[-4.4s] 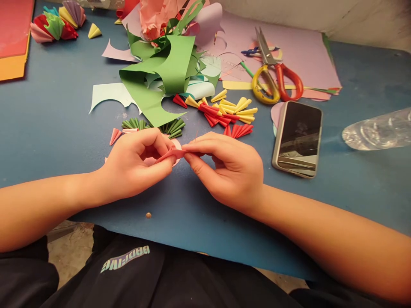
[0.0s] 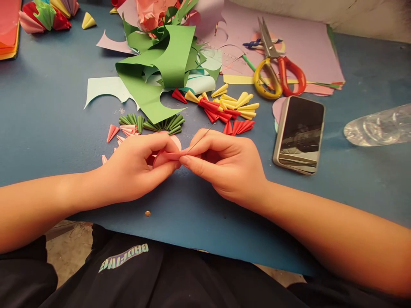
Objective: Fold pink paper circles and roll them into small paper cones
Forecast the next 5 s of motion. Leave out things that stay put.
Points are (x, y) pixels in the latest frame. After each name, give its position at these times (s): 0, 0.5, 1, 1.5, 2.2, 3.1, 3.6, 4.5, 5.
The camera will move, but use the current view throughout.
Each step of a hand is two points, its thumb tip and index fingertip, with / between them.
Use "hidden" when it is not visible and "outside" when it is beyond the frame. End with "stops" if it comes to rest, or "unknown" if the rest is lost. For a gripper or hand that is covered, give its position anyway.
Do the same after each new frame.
thin metal needle: (196, 143) (198, 144) (195, 140) (196, 143) (198, 153) (196, 149) (185, 148) (200, 147) (194, 147)
left hand: (178, 165)/(173, 168) (175, 163)/(171, 172) (179, 163)/(176, 172) (183, 174)/(176, 180) (181, 174)/(171, 176) (178, 163)/(173, 174) (184, 166)/(175, 176) (184, 171)/(171, 173) (185, 167)/(173, 173)
right hand: (180, 161)/(183, 163) (178, 168)/(185, 168) (181, 161)/(182, 164) (182, 167)/(184, 171) (176, 174)/(200, 175) (181, 163)/(192, 169) (184, 163)/(185, 161) (183, 164)/(188, 169) (179, 165)/(188, 169)

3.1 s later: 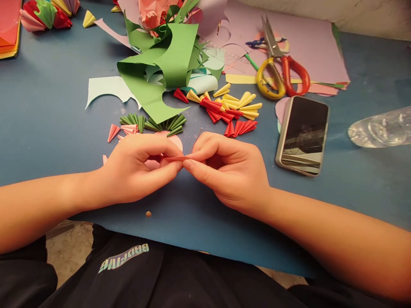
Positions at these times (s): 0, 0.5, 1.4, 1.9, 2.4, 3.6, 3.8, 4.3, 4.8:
thin metal needle: (198, 150) (187, 149) (202, 148) (197, 148) (195, 143) (194, 147) (193, 149) (194, 148) (194, 142)
left hand: (180, 164)/(175, 175) (186, 167)/(177, 177) (186, 171)/(173, 174) (187, 168)/(174, 174) (189, 171)/(177, 180) (186, 172)/(176, 174) (186, 172)/(175, 175) (185, 172)/(177, 175) (184, 164)/(178, 174)
right hand: (183, 164)/(194, 170) (186, 164)/(187, 162) (185, 165)/(190, 170) (181, 166)/(190, 170) (186, 172)/(190, 170) (182, 167)/(187, 171) (183, 164)/(187, 170) (180, 166)/(187, 169) (180, 159)/(184, 164)

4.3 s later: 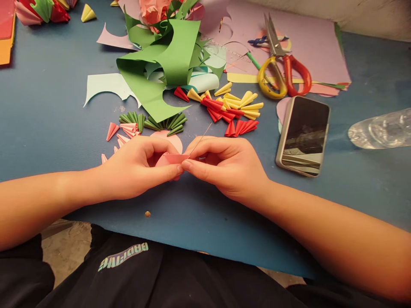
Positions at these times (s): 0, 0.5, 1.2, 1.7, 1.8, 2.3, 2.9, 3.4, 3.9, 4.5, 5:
left hand: (186, 172)/(177, 174) (185, 163)/(178, 174) (180, 164)/(177, 162) (187, 164)/(178, 152) (189, 165)/(178, 152) (188, 168)/(186, 149) (187, 171)/(182, 158) (183, 165)/(181, 158) (185, 165)/(184, 154) (184, 167)/(182, 153) (186, 167)/(177, 162)
right hand: (180, 166)/(187, 168) (180, 158)/(184, 164) (183, 158)/(190, 163) (180, 163)/(187, 162) (179, 163)/(186, 163) (179, 162)/(187, 169) (180, 166)/(190, 168) (178, 163)/(188, 171) stops

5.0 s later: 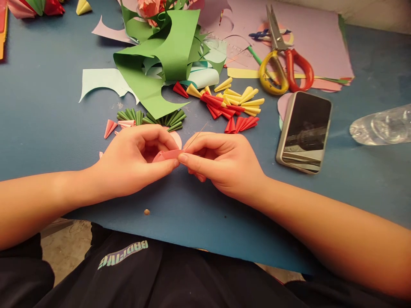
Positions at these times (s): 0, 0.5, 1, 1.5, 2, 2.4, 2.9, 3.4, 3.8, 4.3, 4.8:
thin metal needle: (191, 142) (190, 145) (189, 145) (190, 142) (193, 142) (194, 143) (194, 143) (200, 143) (199, 139) (194, 139) (192, 138)
left hand: (185, 164)/(176, 159) (182, 161)/(175, 164) (185, 163)/(180, 161) (185, 164)/(177, 149) (183, 164)/(182, 157) (181, 161)/(175, 164) (179, 160)/(173, 164) (182, 159)/(181, 149) (183, 157)/(181, 152) stops
right hand: (176, 158)/(185, 163) (172, 163)/(184, 164) (172, 163)/(188, 164) (173, 160)/(186, 164) (174, 161)/(188, 165) (177, 153)/(190, 163) (181, 154)/(185, 159) (182, 153)/(187, 157) (182, 153)/(185, 161) (178, 156)/(184, 163) (176, 156)/(187, 164)

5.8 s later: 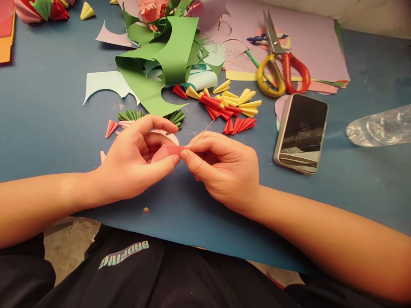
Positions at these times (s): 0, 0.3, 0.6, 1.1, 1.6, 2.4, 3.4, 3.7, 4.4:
thin metal needle: (196, 140) (196, 140) (201, 131) (201, 131) (202, 133) (196, 134) (194, 140) (196, 135) (192, 145)
left hand: (185, 158)/(176, 135) (185, 160)/(177, 137) (185, 160)/(178, 130) (187, 158)/(179, 132) (186, 156)/(177, 130) (184, 157)/(180, 132) (185, 163)/(180, 132) (184, 161)/(180, 132) (180, 168)/(184, 135)
right hand: (180, 155)/(184, 163) (179, 156)/(185, 164) (181, 144)/(190, 156) (182, 148)/(188, 157) (179, 152)/(188, 159) (177, 153)/(183, 156) (176, 157)/(188, 163) (177, 157)/(184, 160) (175, 162)/(182, 165)

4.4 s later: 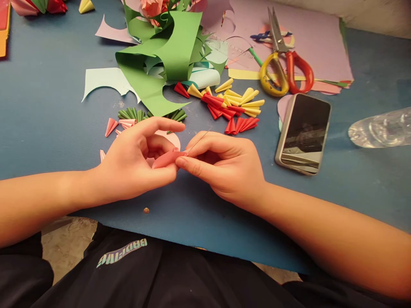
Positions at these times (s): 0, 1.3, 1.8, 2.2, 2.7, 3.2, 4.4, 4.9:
folded pink paper piece: (167, 158) (171, 154) (174, 169) (180, 166) (183, 151) (183, 155) (180, 159) (180, 159)
thin metal needle: (195, 145) hidden hidden (163, 141) (164, 136) (175, 145) (180, 147) (177, 149)
left hand: (181, 169)/(186, 134) (180, 163)/(180, 151) (188, 164)/(179, 166) (192, 154)/(178, 153) (178, 143)/(170, 139) (182, 147)/(180, 144) (182, 152)/(183, 149) (183, 153)/(184, 145)
right hand: (176, 162)/(184, 166) (171, 158)/(184, 159) (185, 163)/(188, 169) (171, 156)/(186, 160) (188, 138)/(189, 150) (179, 141)/(191, 154) (175, 143)/(184, 153) (171, 154)/(183, 153)

